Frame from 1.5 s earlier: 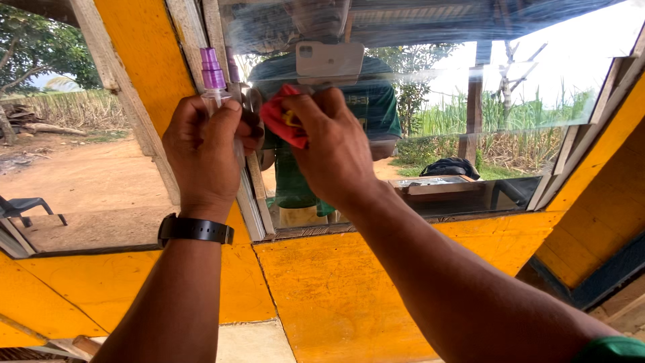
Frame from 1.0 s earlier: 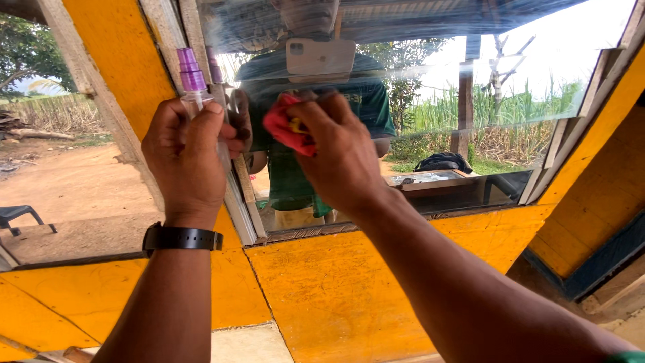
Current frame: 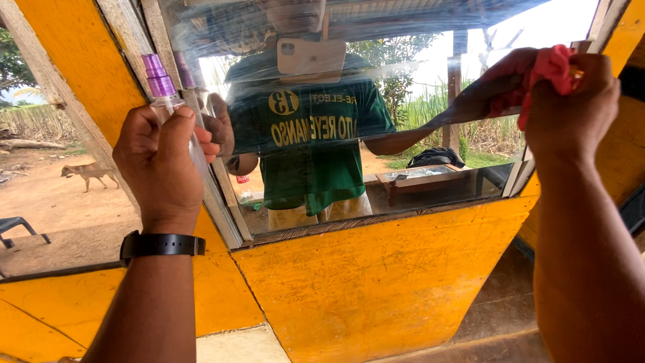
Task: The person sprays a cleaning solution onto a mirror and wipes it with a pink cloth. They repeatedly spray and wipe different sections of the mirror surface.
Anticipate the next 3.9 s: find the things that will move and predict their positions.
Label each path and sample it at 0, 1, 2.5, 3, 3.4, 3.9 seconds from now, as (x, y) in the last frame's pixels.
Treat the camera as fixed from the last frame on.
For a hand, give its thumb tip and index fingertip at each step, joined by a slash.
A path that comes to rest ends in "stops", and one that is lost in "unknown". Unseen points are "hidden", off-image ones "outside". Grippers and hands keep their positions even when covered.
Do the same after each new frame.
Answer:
pink cloth: (552, 76) (279, 117) (502, 77) (364, 92) (244, 113) (320, 98)
right hand: (550, 84)/(555, 73) (279, 135)/(277, 99) (501, 98)/(512, 72) (358, 107)/(369, 78) (247, 131)/(241, 93) (318, 116)/(325, 87)

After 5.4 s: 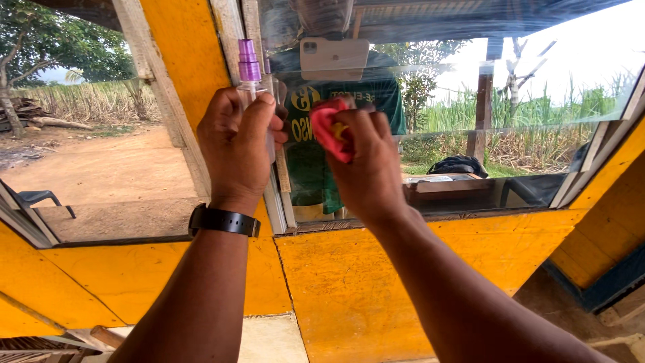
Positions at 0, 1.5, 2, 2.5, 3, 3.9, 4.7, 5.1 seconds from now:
clear spray bottle with purple nozzle: (255, 103) (256, 104) (255, 104) (262, 102) (307, 111) (275, 112) (265, 110) (279, 110)
pink cloth: (333, 129) (317, 141) (347, 131) (527, 94) outside (566, 81) (331, 102) (347, 129)
left hand: (266, 96)/(267, 98) (265, 102)/(268, 107) (264, 100)/(266, 108) (274, 96)/(270, 104) (319, 105)/(315, 112) (288, 105)/(283, 114) (275, 105)/(275, 111) (290, 107)/(289, 115)
right hand: (332, 141)/(336, 117) (316, 154)/(314, 126) (346, 148)/(352, 125) (522, 99)/(537, 80) outside (559, 88)/(573, 81) (331, 119)/(331, 86) (345, 143)/(350, 116)

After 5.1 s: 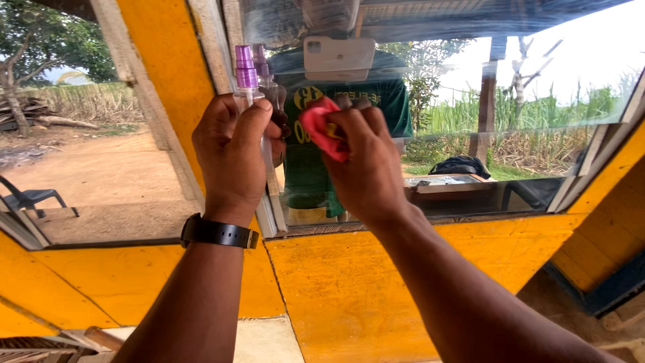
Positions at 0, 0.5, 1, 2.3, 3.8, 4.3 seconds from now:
clear spray bottle with purple nozzle: (252, 109) (257, 117) (234, 117) (217, 103) (236, 106) (240, 106)
pink cloth: (326, 128) (479, 117) (593, 97) (283, 110) (510, 103) (453, 118)
left hand: (263, 106)/(264, 114) (268, 109)/(268, 117) (245, 110)/(245, 117) (227, 97)/(229, 103) (251, 96)/(250, 102) (252, 98)/(251, 106)
right hand: (324, 142)/(328, 115) (476, 124)/(490, 110) (592, 100)/(603, 89) (287, 136)/(287, 96) (502, 118)/(518, 99) (448, 123)/(462, 105)

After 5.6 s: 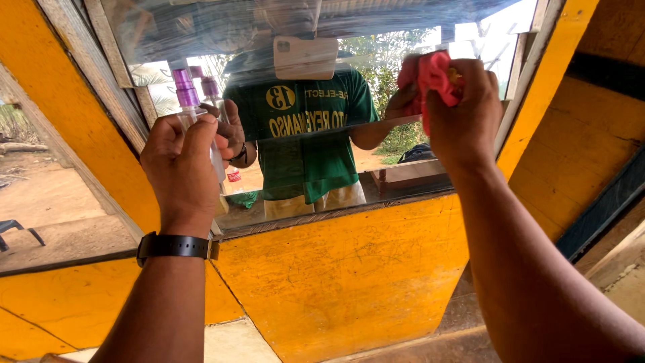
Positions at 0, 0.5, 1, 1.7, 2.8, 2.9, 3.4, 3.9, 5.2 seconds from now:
clear spray bottle with purple nozzle: (199, 127) (198, 130) (177, 130) (153, 136) (167, 142) (163, 143) (125, 143) (110, 145) (60, 145)
pink cloth: (439, 83) (438, 90) (448, 138) (319, 151) (485, 123) (491, 125) (336, 144) (246, 156) (214, 153)
left hand: (209, 118)/(206, 126) (209, 120)/(206, 129) (188, 122)/(187, 129) (162, 131)/(165, 136) (179, 137)/(180, 138) (173, 137)/(175, 139) (137, 138)/(140, 138) (118, 140)/(123, 144) (69, 141)/(77, 147)
right hand: (433, 92)/(447, 77) (429, 104)/(443, 83) (442, 134)/(455, 129) (315, 163)/(320, 143) (480, 125)/(491, 114) (482, 128)/(495, 116) (325, 147)/(340, 131) (238, 160)/(244, 139) (203, 161)/(212, 140)

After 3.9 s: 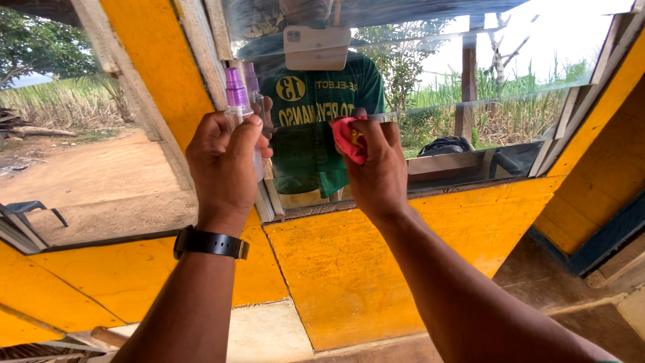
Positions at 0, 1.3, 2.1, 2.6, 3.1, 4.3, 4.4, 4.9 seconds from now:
clear spray bottle with purple nozzle: (244, 124) (198, 123) (201, 123) (206, 127) (213, 131) (205, 126) (207, 126) (211, 127)
pink cloth: (351, 138) (317, 135) (264, 147) (314, 166) (337, 147) (277, 152) (277, 148) (270, 145)
left hand: (254, 119)/(252, 124) (208, 119)/(210, 126) (208, 119)/(211, 125) (214, 120)/(217, 128) (222, 125)/(222, 130) (213, 120)/(216, 127) (214, 119)/(216, 128) (218, 120)/(220, 124)
right hand: (342, 142)/(351, 122) (305, 143)/(317, 122) (260, 155)/(262, 133) (316, 183)/(319, 159) (333, 159)/(346, 134) (278, 174)/(280, 144) (279, 169)/(280, 136) (271, 162)/(271, 133)

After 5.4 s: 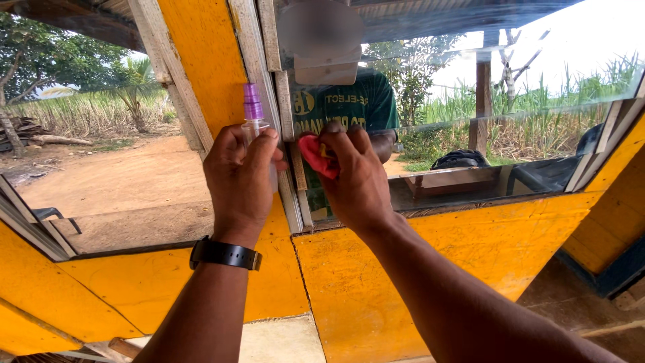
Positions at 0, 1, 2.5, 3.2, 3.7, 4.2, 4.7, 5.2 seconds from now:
clear spray bottle with purple nozzle: (259, 138) (238, 129) (329, 176) stops
pink cloth: (319, 155) (362, 165) (566, 146) (593, 131) (594, 133) (562, 141) (553, 141) (550, 174)
left hand: (269, 131)/(267, 138) (249, 122)/(246, 127) (340, 166)/(326, 167) (347, 170)/(334, 171) stops
right hand: (319, 169)/(319, 140) (362, 177)/(366, 154) (556, 159)/(574, 144) (587, 137)/(602, 127) (587, 139)/(602, 127) (557, 150)/(571, 137) (541, 149)/(558, 133) (537, 177)/(553, 166)

